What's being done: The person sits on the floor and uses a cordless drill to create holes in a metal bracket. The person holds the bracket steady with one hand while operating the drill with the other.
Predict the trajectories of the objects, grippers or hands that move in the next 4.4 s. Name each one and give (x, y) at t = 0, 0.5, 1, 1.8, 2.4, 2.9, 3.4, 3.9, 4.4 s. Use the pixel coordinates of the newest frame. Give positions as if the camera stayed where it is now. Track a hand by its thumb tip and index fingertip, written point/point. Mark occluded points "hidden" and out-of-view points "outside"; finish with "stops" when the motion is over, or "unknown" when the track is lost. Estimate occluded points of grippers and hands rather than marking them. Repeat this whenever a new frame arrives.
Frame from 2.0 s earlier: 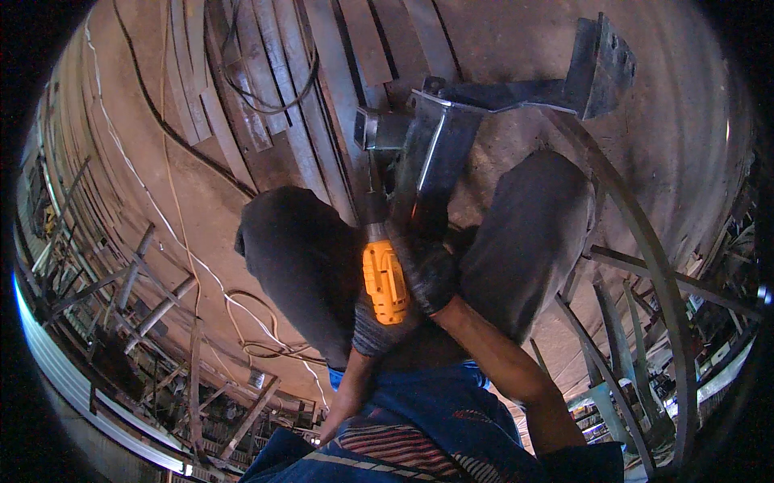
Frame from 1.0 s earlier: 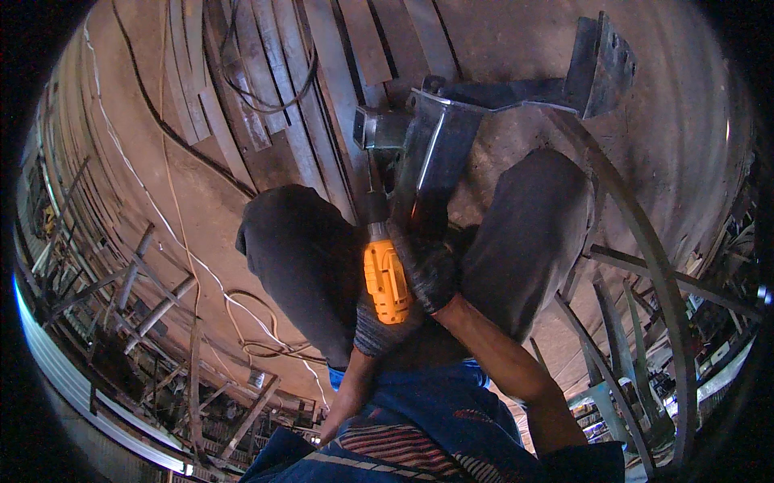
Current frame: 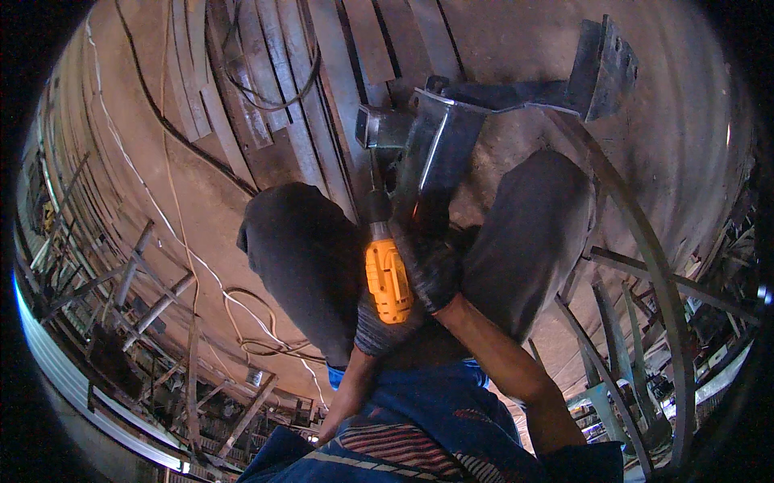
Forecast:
right hand: (412, 246)/(403, 217) (428, 238)/(412, 213) (434, 233)/(420, 209) (433, 229)/(420, 206) (418, 234)/(408, 214) (410, 242)/(400, 216) (427, 230)/(419, 202) (438, 229)/(421, 206) (424, 230)/(413, 207)

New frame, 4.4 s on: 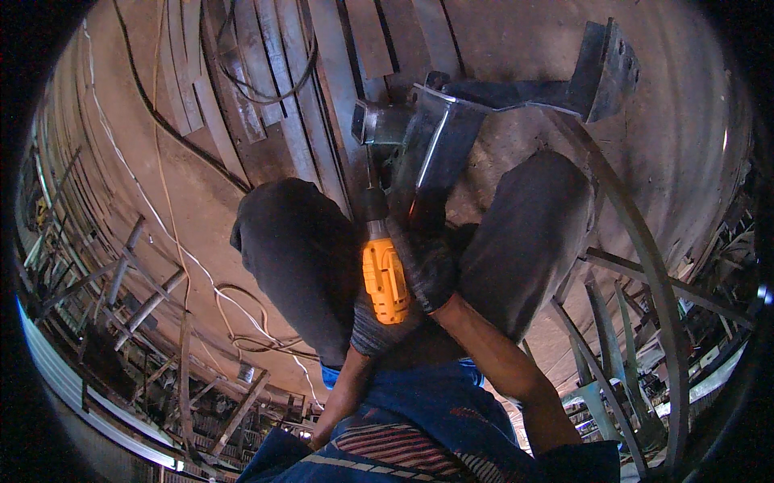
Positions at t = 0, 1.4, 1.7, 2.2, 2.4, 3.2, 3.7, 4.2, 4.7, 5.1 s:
right hand: (419, 229)/(408, 206) (406, 243)/(398, 212) (403, 244)/(392, 218) (402, 246)/(392, 217) (402, 246)/(394, 217) (432, 227)/(413, 206) (437, 223)/(417, 199) (401, 246)/(398, 211) (402, 247)/(398, 214) (401, 246)/(397, 223)

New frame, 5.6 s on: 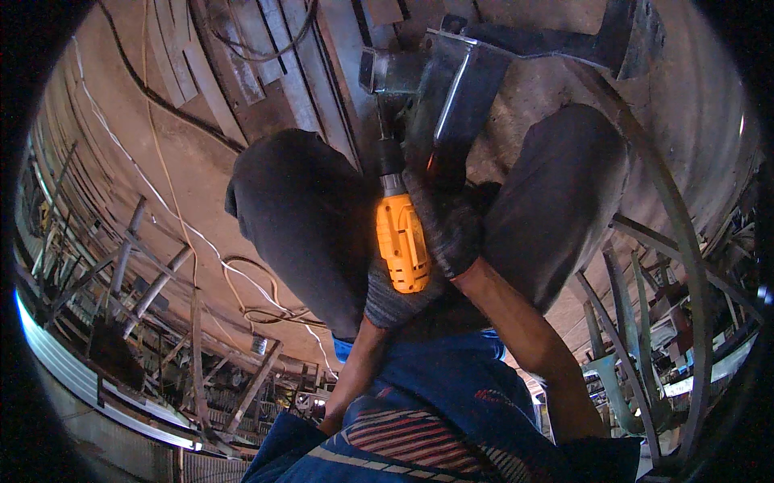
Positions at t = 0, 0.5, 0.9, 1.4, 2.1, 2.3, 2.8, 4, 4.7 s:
yellow cordless drill: (399, 228) (401, 228) (400, 226) (399, 227) (400, 221) (403, 212) (406, 235) (406, 209) (408, 210)
left hand: (422, 270)/(424, 246) (421, 269)/(425, 247) (427, 273)/(425, 246) (436, 279)/(422, 243) (439, 267)/(420, 233) (449, 258)/(419, 217) (451, 280)/(414, 241) (450, 264)/(419, 218) (451, 261)/(427, 225)
right hand: (422, 204)/(414, 176) (424, 202)/(415, 170) (426, 200)/(420, 163) (422, 202)/(414, 172) (418, 204)/(411, 178) (433, 196)/(410, 176) (434, 213)/(410, 197) (428, 194)/(411, 167) (423, 204)/(413, 174)

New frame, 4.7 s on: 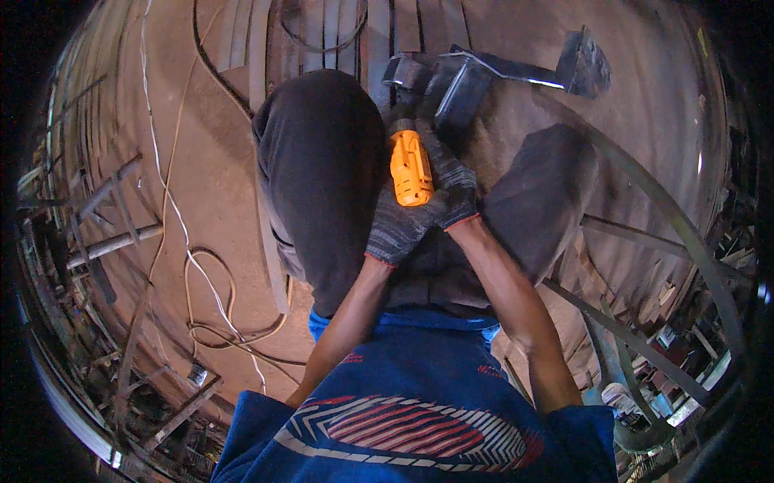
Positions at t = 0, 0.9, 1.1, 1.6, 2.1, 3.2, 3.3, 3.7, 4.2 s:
yellow cordless drill: (410, 158) (407, 174) (406, 178) (406, 198) stops
left hand: (445, 201)/(424, 173) (442, 218)/(423, 191) (442, 226)/(423, 197) (422, 233)/(420, 220) (436, 241)/(422, 215) (423, 228)/(423, 212) (423, 229)/(424, 213) (431, 236)/(420, 206) (435, 240)/(423, 214)
right hand: (422, 159)/(417, 134) (422, 173)/(422, 136) (420, 174)/(422, 138) (419, 183)/(420, 156) (419, 185)/(419, 164) (421, 191)/(418, 161) stops

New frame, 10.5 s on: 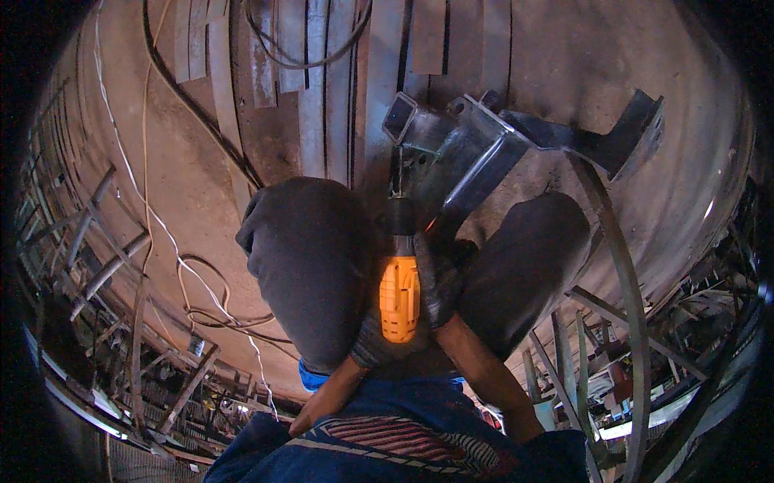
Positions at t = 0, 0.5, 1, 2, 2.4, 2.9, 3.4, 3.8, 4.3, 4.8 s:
left hand: (422, 338)/(419, 306) (415, 329)/(410, 296) (400, 321)/(394, 289) (397, 323)/(386, 290) (403, 316)/(398, 288) (366, 290)/(392, 278) (370, 296)/(393, 282) (367, 293)/(393, 285) (397, 315)/(400, 289) (402, 315)/(399, 291)

